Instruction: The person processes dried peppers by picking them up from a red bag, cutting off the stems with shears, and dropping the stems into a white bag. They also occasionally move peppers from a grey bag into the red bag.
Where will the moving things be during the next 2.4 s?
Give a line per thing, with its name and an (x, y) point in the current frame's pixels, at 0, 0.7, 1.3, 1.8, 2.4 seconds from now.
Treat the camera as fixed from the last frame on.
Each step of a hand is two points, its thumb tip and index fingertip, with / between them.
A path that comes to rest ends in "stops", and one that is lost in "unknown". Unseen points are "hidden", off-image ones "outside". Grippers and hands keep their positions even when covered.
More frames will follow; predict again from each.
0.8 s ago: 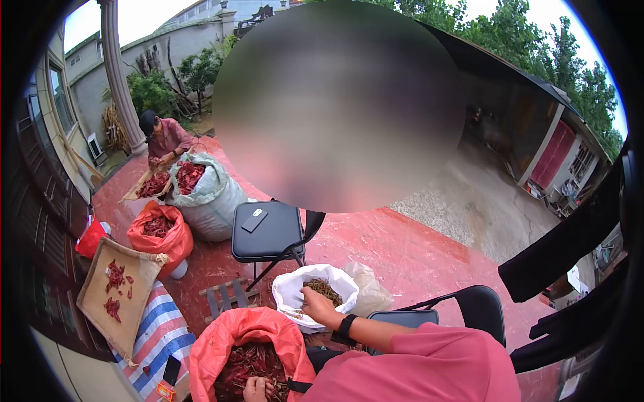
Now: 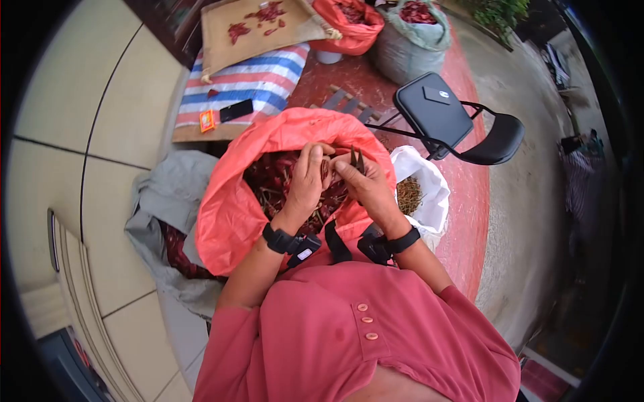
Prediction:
small metal shears: (357, 165) (334, 175) (332, 175) (319, 181) (312, 183)
dried red pepper: (325, 168) (309, 181) (305, 177) (297, 178) (294, 179)
left hand: (315, 147)/(331, 153) (301, 159)/(312, 163) (301, 172)/(305, 168) (301, 184)/(299, 169) (291, 184)/(292, 180)
right hand: (340, 166)/(332, 168) (318, 176)/(319, 179) (316, 172)/(317, 178) (309, 173)/(306, 177) (300, 190)/(312, 180)

